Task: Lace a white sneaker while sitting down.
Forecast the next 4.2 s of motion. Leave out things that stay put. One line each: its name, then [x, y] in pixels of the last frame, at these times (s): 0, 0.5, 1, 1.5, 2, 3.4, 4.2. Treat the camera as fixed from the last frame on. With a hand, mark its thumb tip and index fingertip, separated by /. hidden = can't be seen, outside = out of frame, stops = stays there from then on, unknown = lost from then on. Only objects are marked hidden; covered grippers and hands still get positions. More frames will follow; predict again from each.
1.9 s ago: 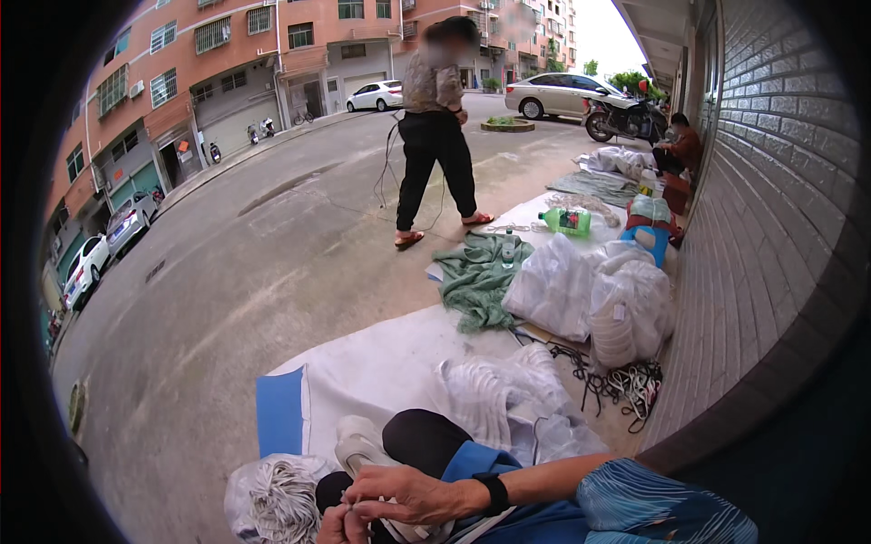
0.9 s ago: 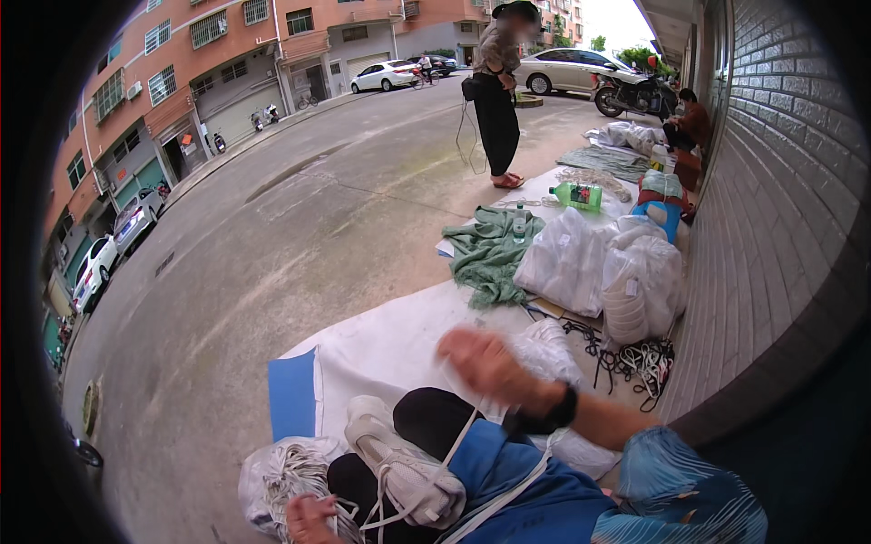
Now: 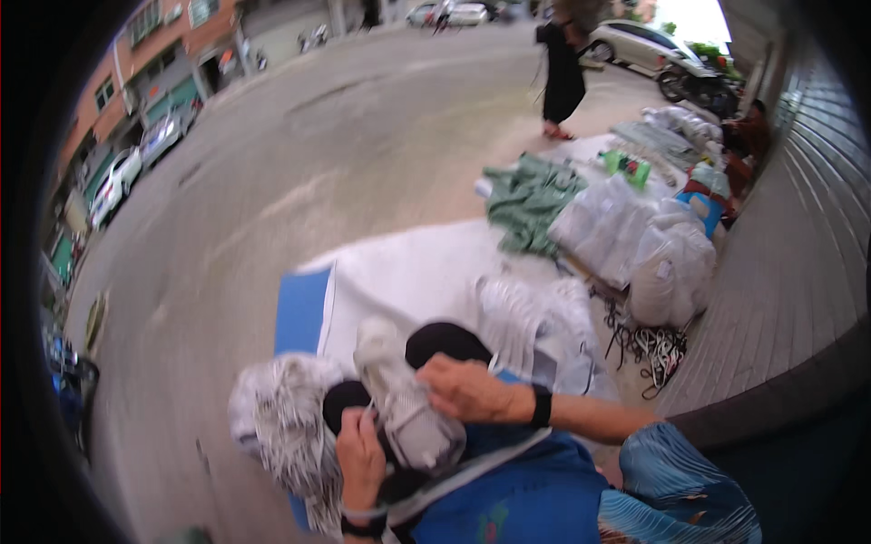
left hand: [363, 416]/[364, 414] [368, 418]/[375, 427] [373, 417]/[379, 425] [368, 413]/[376, 421] [369, 413]/[375, 424] [375, 416]/[376, 415] [375, 402]/[379, 406]
right hand: [433, 395]/[422, 379] [440, 399]/[429, 387] [423, 416]/[422, 406] [473, 362]/[475, 356] [427, 384]/[422, 373] [418, 424]/[407, 418] [421, 381]/[416, 377]

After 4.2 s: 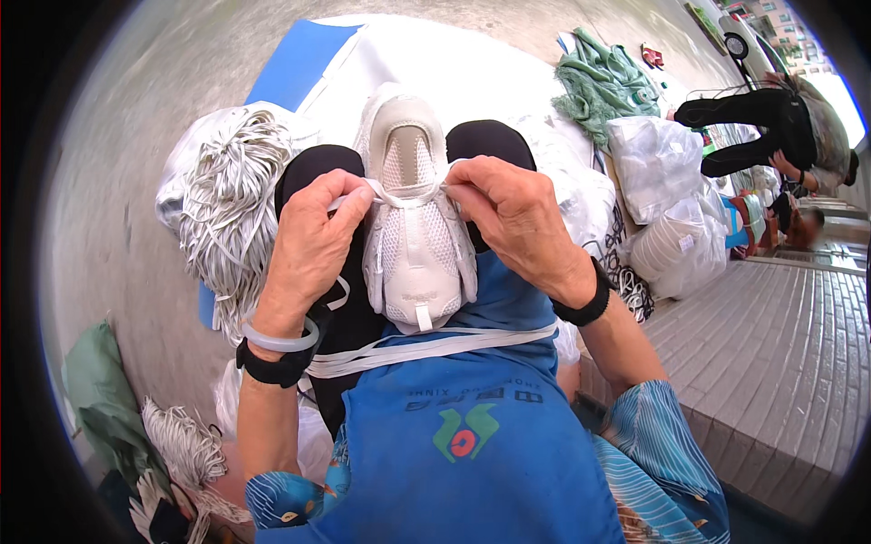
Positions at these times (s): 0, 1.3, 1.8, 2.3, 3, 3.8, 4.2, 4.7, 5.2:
flat white shoelace: [408, 199] [409, 197] [416, 197] [429, 189] [434, 185] [416, 185] stops
left hand: [368, 195]/[367, 204] [377, 195]/[371, 196] [381, 196]/[370, 188] [432, 213]/[406, 208] [440, 203]/[419, 205] [416, 203]/[395, 208] stops
right hand: [457, 194]/[453, 185] [443, 203]/[452, 191] [456, 245]/[458, 185] [466, 222]/[464, 202] [472, 213]/[461, 182] [431, 173]/[440, 178] [454, 199]/[458, 192] [440, 172]/[443, 178] [448, 184]/[450, 181]

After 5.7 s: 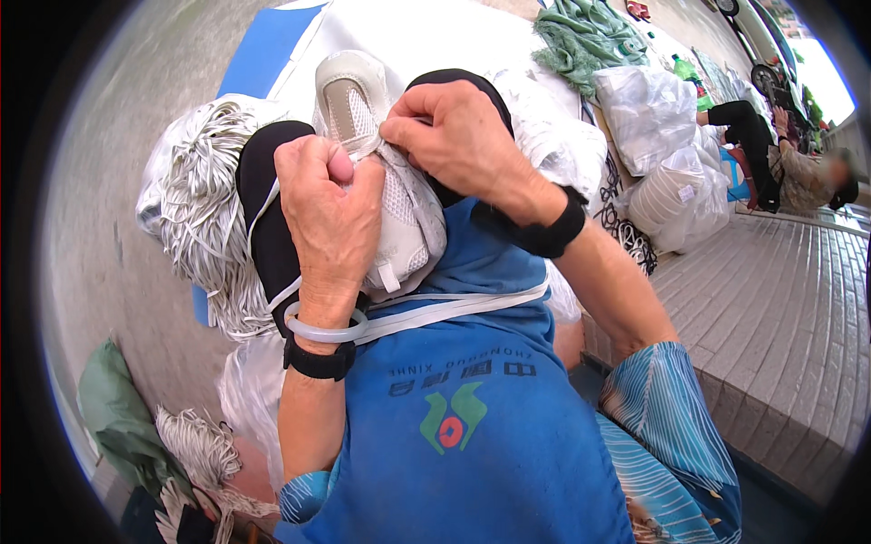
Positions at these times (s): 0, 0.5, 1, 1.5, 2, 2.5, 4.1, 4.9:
white mesh sneaker: [381, 174] [381, 173] [381, 172] [390, 161] [369, 165] stops
flat white shoelace: [366, 144] [370, 145] [380, 159] [391, 137] [352, 154] [364, 150] [351, 142] [348, 141]
left hand: [364, 164]/[340, 175] [372, 164]/[345, 174] [381, 178]/[367, 177] [400, 152]/[381, 150] [352, 190]/[350, 194] [335, 211]/[315, 173] [332, 163]/[330, 161] [320, 150]/[318, 161]
right hand: [391, 130]/[396, 138] [410, 175]/[398, 139] [427, 183]/[407, 162] [429, 147]/[412, 129] [404, 185]/[385, 151] [369, 325]/[353, 305] [366, 155]/[384, 147] [364, 148]/[385, 147]

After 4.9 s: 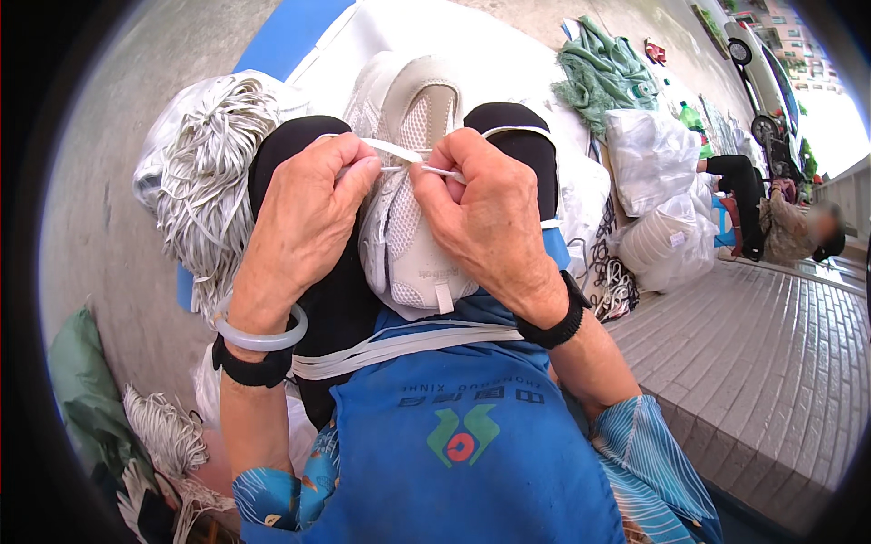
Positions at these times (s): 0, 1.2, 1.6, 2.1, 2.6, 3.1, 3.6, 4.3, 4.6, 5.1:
white mesh sneaker: [415, 186] [419, 188] [417, 184] [414, 183] [412, 185] [412, 187] [412, 189] [413, 184] [413, 174] [380, 155]
flat white shoelace: [404, 156] [414, 164] [407, 162] [402, 161] [401, 164] [400, 169] [392, 176] [377, 168] [380, 170] [436, 142]
left hand: [373, 159]/[363, 168] [393, 152]/[380, 163] [388, 218]/[384, 149] [372, 200]/[375, 155] [359, 193]/[384, 150] [373, 185]/[386, 156] [373, 184]/[388, 164] [377, 180]/[375, 155] [422, 285]/[412, 209] [397, 273]/[373, 204]
right hand: [422, 167]/[442, 171] [422, 170]/[439, 171] [422, 177]/[435, 172] [409, 185]/[429, 181] [408, 188]/[430, 181] [412, 191]/[430, 185] [405, 194]/[421, 183] [418, 207]/[418, 193] [415, 207]/[408, 189] [326, 181]/[342, 162]

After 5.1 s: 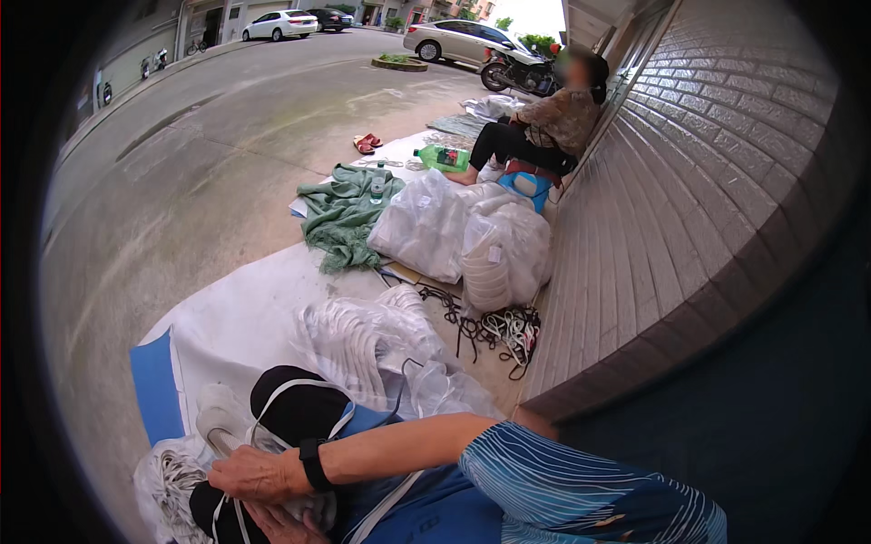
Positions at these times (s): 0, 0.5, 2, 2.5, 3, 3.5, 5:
white mesh sneaker: [252, 456] [258, 462] [268, 476] stops
flat white shoelace: [256, 432] [252, 471] [296, 522] [289, 532] outside [279, 502] [311, 514]
left hand: [307, 511]/[259, 491] [290, 524]/[258, 507] [249, 495]/[255, 497] [264, 497]/[284, 497] [267, 516]/[265, 509] [183, 539]/outside outside
right hand: [236, 495]/[232, 481] [264, 501]/[279, 495] outside outside [413, 513]/[401, 506] [411, 299]/[401, 316] [406, 341]/[399, 354]

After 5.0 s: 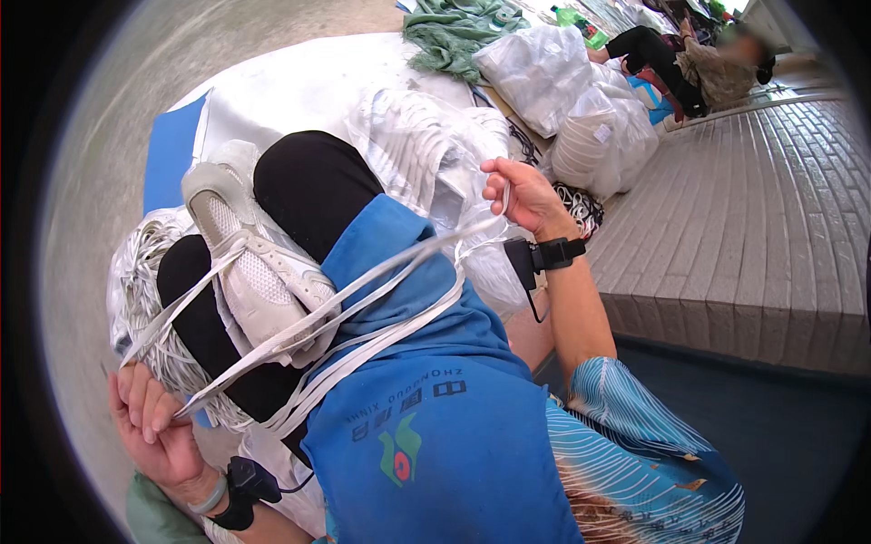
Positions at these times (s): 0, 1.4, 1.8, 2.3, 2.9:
flat white shoelace: [293, 330] [300, 303] [288, 366] [282, 351] [224, 277]
left hand: [113, 371]/[126, 402] [115, 390]/[129, 418] [129, 402]/[149, 416] [346, 421]/[374, 447] [127, 484]/[142, 495]
right hand: [497, 158]/[481, 168] [530, 151]/[522, 146] [576, 130]/[574, 122] [325, 310]/[303, 309] [367, 193]/[379, 221]

